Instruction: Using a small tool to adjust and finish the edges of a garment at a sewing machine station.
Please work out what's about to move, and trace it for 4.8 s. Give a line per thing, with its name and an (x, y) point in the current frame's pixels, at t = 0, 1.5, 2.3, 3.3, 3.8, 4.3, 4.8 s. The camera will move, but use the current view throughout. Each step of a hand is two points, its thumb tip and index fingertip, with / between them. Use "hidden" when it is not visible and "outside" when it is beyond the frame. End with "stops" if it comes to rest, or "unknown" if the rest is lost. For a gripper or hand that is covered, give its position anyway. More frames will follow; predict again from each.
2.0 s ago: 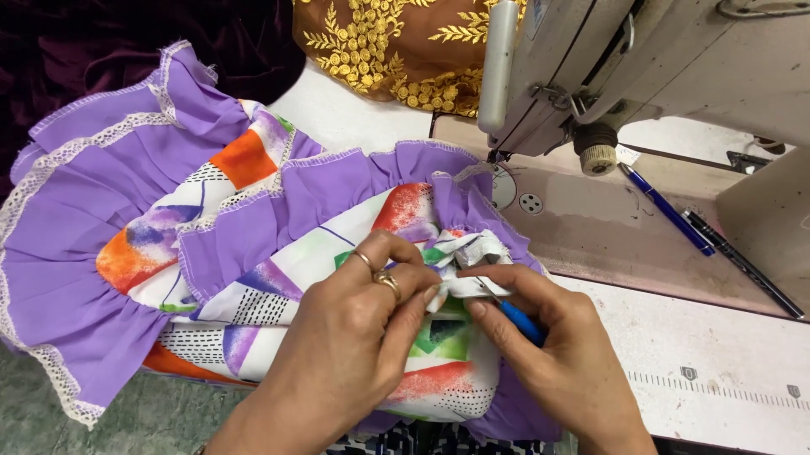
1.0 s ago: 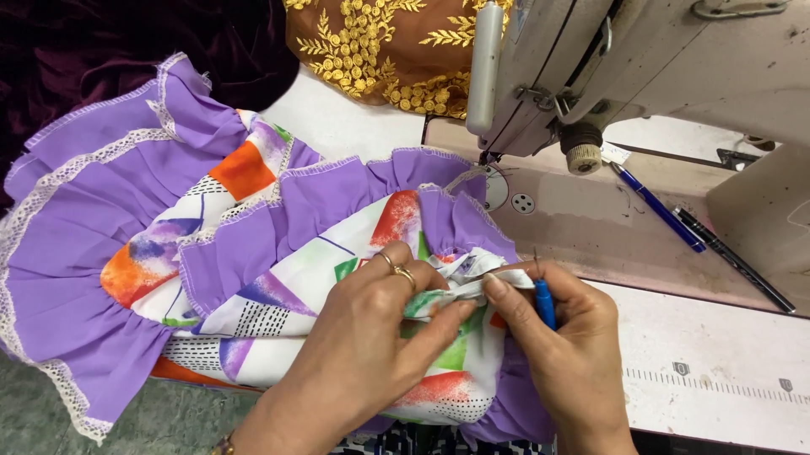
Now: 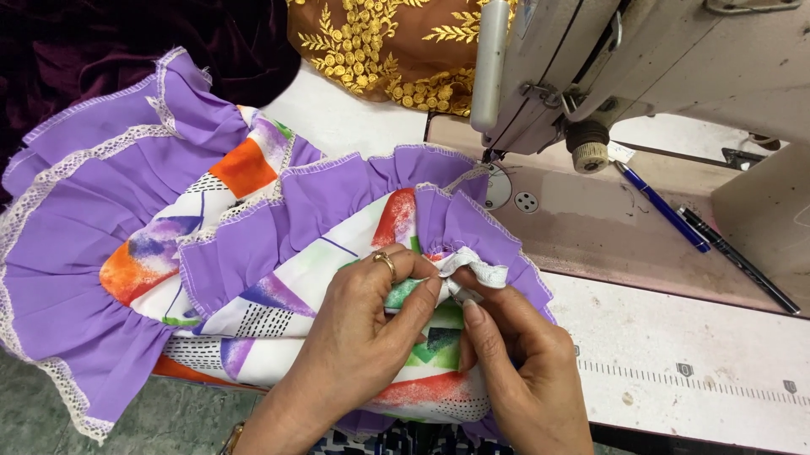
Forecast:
blue-handled seam ripper: hidden (507, 325) (523, 305) hidden hidden hidden (519, 303)
left hand: (435, 282)/(436, 302) (435, 293)/(440, 288) (439, 303)/(436, 300) (430, 285)/(429, 303) (443, 290)/(450, 299) (441, 299)/(445, 313) (428, 300)/(428, 323)
right hand: (469, 314)/(452, 274) (467, 310)/(453, 268) (482, 292)/(480, 277) (462, 311)/(443, 263) (460, 303)/(440, 280) (467, 285)/(446, 276) (479, 290)/(478, 281)

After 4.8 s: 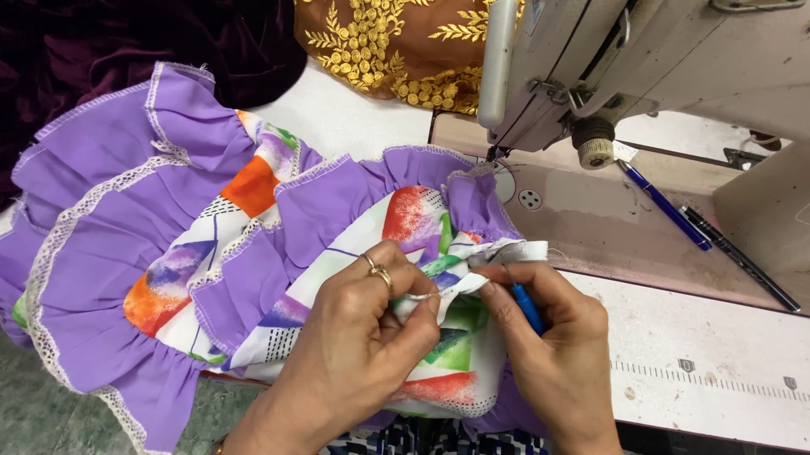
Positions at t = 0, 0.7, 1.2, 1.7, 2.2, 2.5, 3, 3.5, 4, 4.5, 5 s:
left hand: (433, 298)/(433, 321) (430, 283)/(434, 296) (429, 286)/(434, 299) (437, 289)/(445, 302) (439, 290)/(448, 301) (448, 321)/(453, 327) (431, 300)/(433, 318) (458, 314)/(440, 301) (427, 276)/(422, 295) (422, 275)/(428, 296) (422, 280)/(430, 292)
right hand: (483, 289)/(481, 279) (465, 309)/(444, 259) (464, 308)/(443, 265) (464, 308)/(441, 272) (463, 308)/(440, 276) (476, 291)/(457, 292) (483, 286)/(481, 286) (483, 284)/(483, 309) (456, 314)/(430, 268) (451, 310)/(433, 257) (450, 310)/(430, 262)

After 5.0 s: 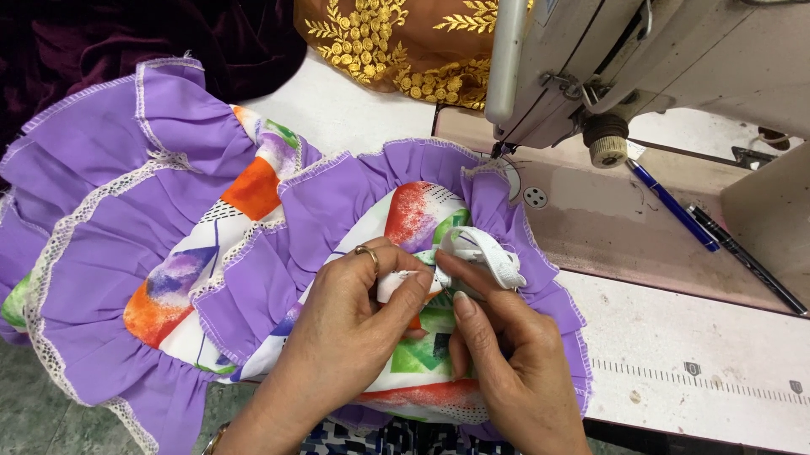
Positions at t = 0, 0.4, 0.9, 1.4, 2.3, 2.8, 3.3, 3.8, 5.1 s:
colorful printed garment with purple ruffles: (282, 269) (283, 272) (291, 280) (288, 273) (291, 274) (289, 274) (293, 275) (290, 275) (352, 264)
blue-handled seam ripper: hidden hidden hidden (507, 319) hidden hidden hidden (514, 305) (582, 263)
left hand: (427, 274)/(435, 287) (438, 283)/(443, 289) (459, 314)/(459, 324) (441, 289)/(447, 299) (443, 279)/(443, 293) (436, 280)/(440, 294) (441, 285)/(448, 298) (444, 287)/(447, 279) (295, 79)/(296, 9)
right hand: (456, 305)/(435, 256) (462, 304)/(435, 265) (465, 293)/(448, 297) (462, 303)/(477, 285) (473, 311)/(448, 257) (465, 304)/(444, 254) (461, 292)/(436, 278) (465, 290)/(487, 271) (546, 241)/(499, 272)

